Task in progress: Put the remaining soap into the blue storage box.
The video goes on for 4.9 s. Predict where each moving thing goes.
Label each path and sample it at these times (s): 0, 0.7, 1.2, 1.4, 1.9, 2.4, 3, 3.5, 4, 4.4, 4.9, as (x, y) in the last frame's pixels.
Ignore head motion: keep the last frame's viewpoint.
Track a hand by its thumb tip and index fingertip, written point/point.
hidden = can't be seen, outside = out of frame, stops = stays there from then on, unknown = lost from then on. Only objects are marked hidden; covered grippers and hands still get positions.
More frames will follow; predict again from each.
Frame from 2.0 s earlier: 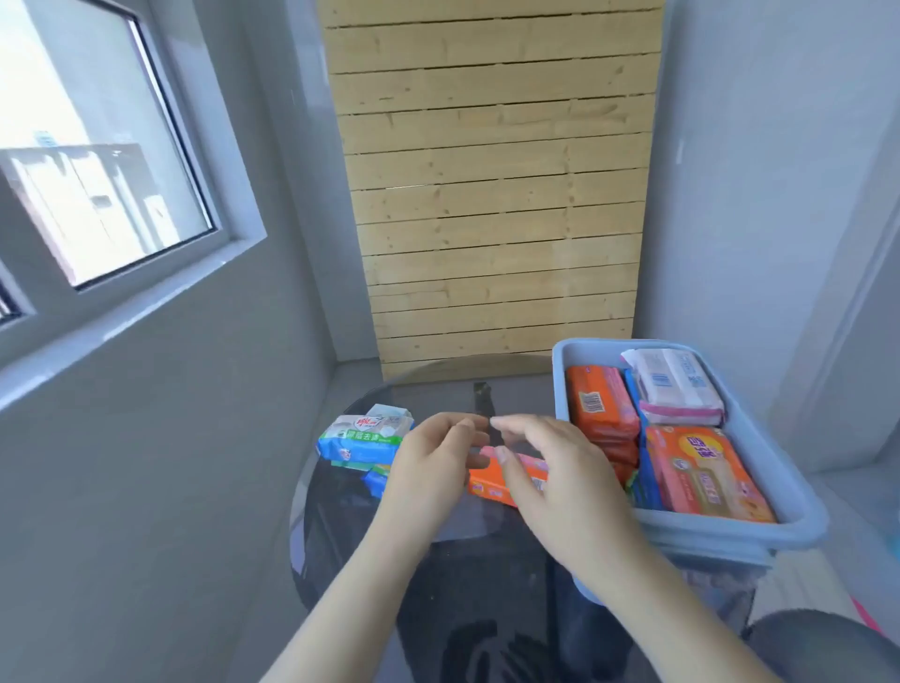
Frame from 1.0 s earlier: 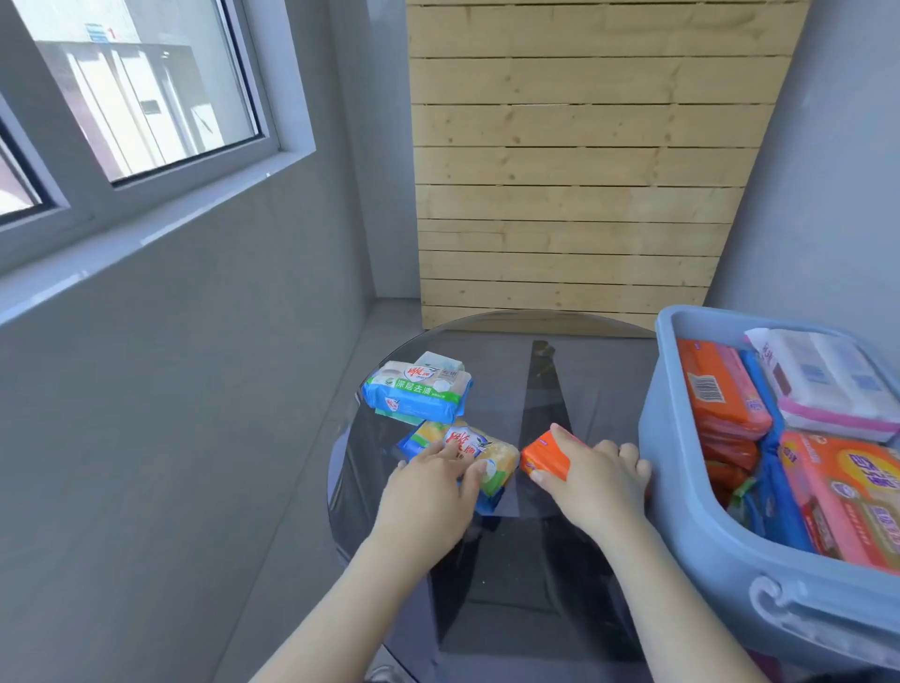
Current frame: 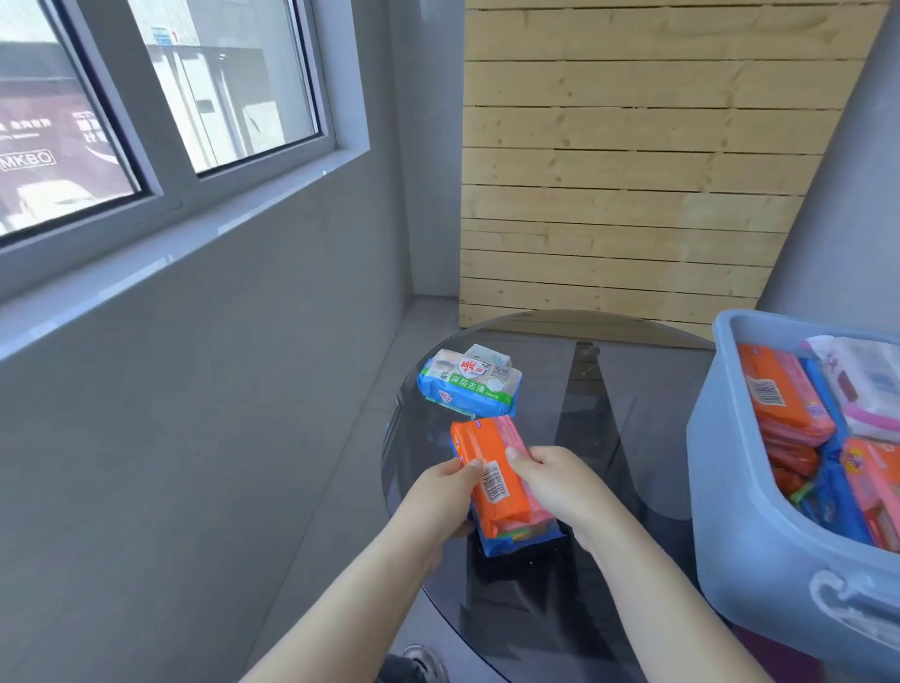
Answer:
orange and pink soap pack: (498, 472) (784, 363) (880, 462) (862, 488) (803, 486) (794, 493) (788, 501) (785, 494) (780, 492) (796, 485) (796, 485)
blue and yellow soap pack: (515, 534) (832, 485) (895, 534) (835, 511) hidden hidden hidden hidden hidden hidden hidden
left hand: (477, 457)/(500, 465) (753, 315)/(773, 330) (857, 415)/(815, 442) (822, 437)/(768, 460) (795, 424)/(800, 403) (778, 426)/(807, 399) (780, 427)/(813, 403) (778, 425)/(807, 406) (774, 424)/(797, 403) (721, 421)/(746, 417) (497, 365)/(508, 357)
right hand: (504, 443)/(498, 470) (804, 311)/(759, 362) (868, 418)/outside (839, 434)/outside (799, 460)/(814, 446) (818, 540)/(740, 421) (813, 558)/(734, 434) (789, 526)/(735, 427) (776, 513)/(734, 427) (797, 430)/(778, 359) (554, 376)/(547, 351)

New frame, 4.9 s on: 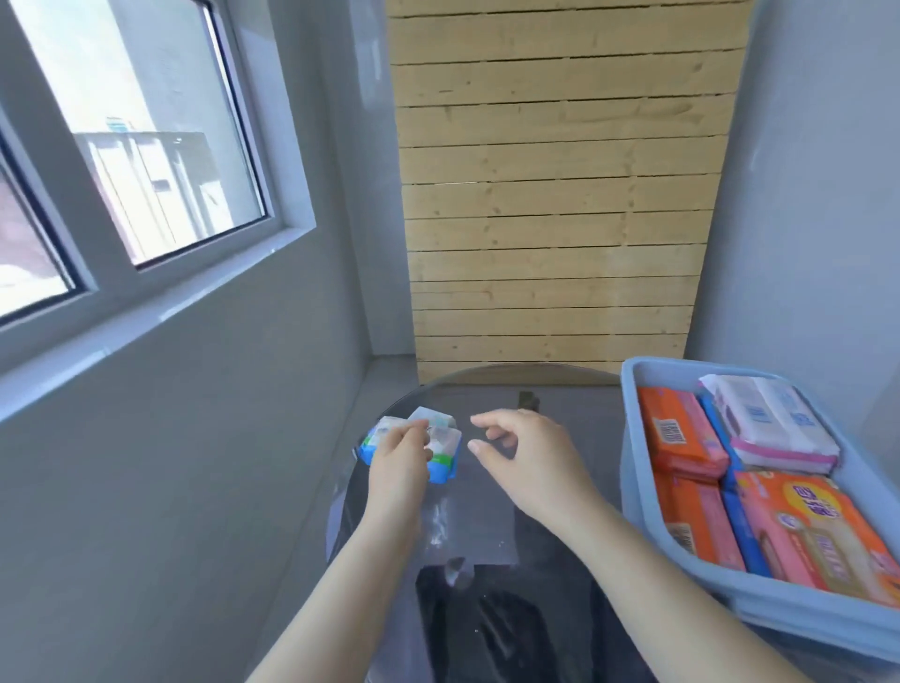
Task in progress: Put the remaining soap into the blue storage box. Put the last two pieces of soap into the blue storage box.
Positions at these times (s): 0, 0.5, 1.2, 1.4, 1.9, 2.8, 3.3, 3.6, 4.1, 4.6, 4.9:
blue, green and white soap pack: (409, 448) (413, 446) (408, 438) (410, 443) (502, 360) (700, 497) (666, 411) (661, 421) (660, 416) (481, 415) (481, 415)
pale green soap pack: (432, 418) (432, 418) (415, 471) (413, 471) (511, 408) (737, 556) (739, 509) stops
blue storage box: (766, 507) (766, 507) (766, 507) (766, 507) (766, 507) (766, 507) (766, 507) (766, 507) (766, 507) (719, 525) (628, 486)
left hand: (425, 431)/(436, 422) (387, 441)/(378, 447) (397, 439)/(394, 449) (386, 442)/(391, 447) (470, 332)/(462, 352) (719, 430)/(730, 438) (677, 343)/(663, 340) (672, 383)/(665, 362) (648, 373)/(641, 350) (623, 388)/(614, 421) (537, 399)/(549, 425)
right hand: (473, 438)/(467, 414) (432, 439)/(453, 413) (430, 410)/(432, 413) (435, 424)/(440, 424) (556, 354)/(572, 347) (735, 514)/(762, 477) (696, 406)/(707, 401) (673, 407)/(669, 374) (719, 401)/(709, 378) (776, 541)/(773, 513) (718, 485)/(704, 439)

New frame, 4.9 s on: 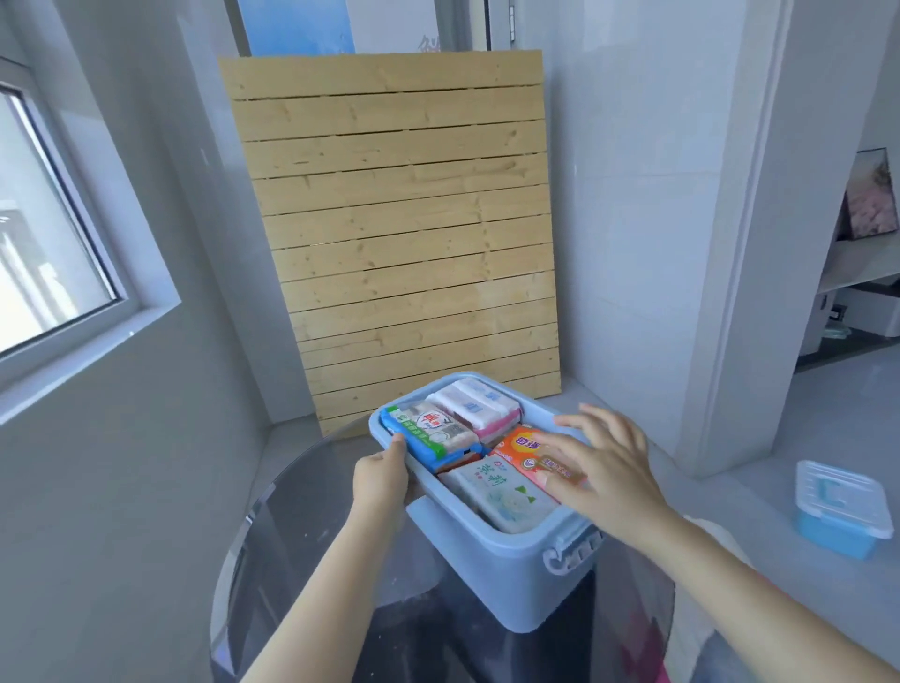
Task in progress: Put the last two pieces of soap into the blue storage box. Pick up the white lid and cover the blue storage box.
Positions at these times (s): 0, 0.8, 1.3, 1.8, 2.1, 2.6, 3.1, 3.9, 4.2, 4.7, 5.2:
blue storage box: (492, 493) (426, 476) (429, 475) (425, 485) stops
white lid with gray handle: (706, 577) (706, 577) (706, 577) (706, 577) (706, 577) (768, 540) outside (421, 354) (422, 332) (427, 354) (408, 400)
left hand: (401, 435)/(413, 456) (374, 464)/(393, 485) (416, 465)/(432, 481) (723, 512)/(736, 516) (707, 562)/(693, 573) (698, 586)/(651, 574) (752, 437)/(694, 404) (470, 456)/(465, 436) (410, 392)/(419, 382) (299, 377)/(338, 367) (308, 415)/(322, 416)
right hand: (536, 473)/(530, 438) (516, 421)/(535, 396) (525, 403)/(522, 390) (733, 487)/(712, 484) (767, 580)/(763, 573) (760, 607)/(783, 586) (862, 457)/(862, 430) (514, 342)/(511, 321) (481, 293)/(472, 275) (453, 375)/(463, 311) (492, 374)/(493, 359)

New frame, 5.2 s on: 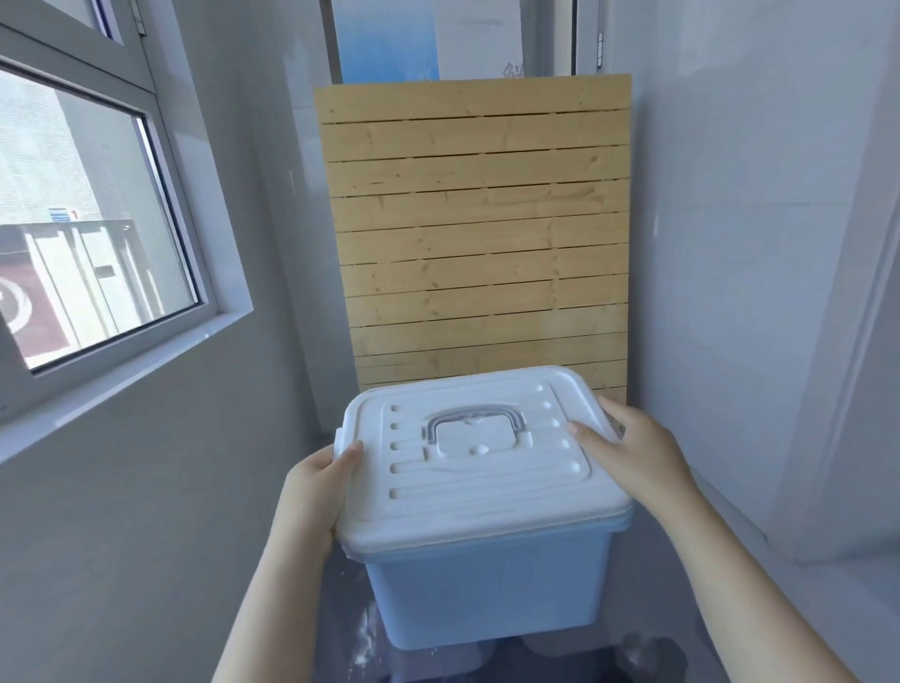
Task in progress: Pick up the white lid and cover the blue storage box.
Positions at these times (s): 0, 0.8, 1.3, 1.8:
white lid with gray handle: (478, 451) (485, 480) stops
left hand: (360, 445)/(375, 448) (368, 478)/(383, 474) (382, 478)/(368, 494) (363, 471)/(365, 499)
right hand: (572, 423)/(572, 403) (590, 458)/(588, 441) (586, 460)/(592, 467) (596, 452)/(606, 470)

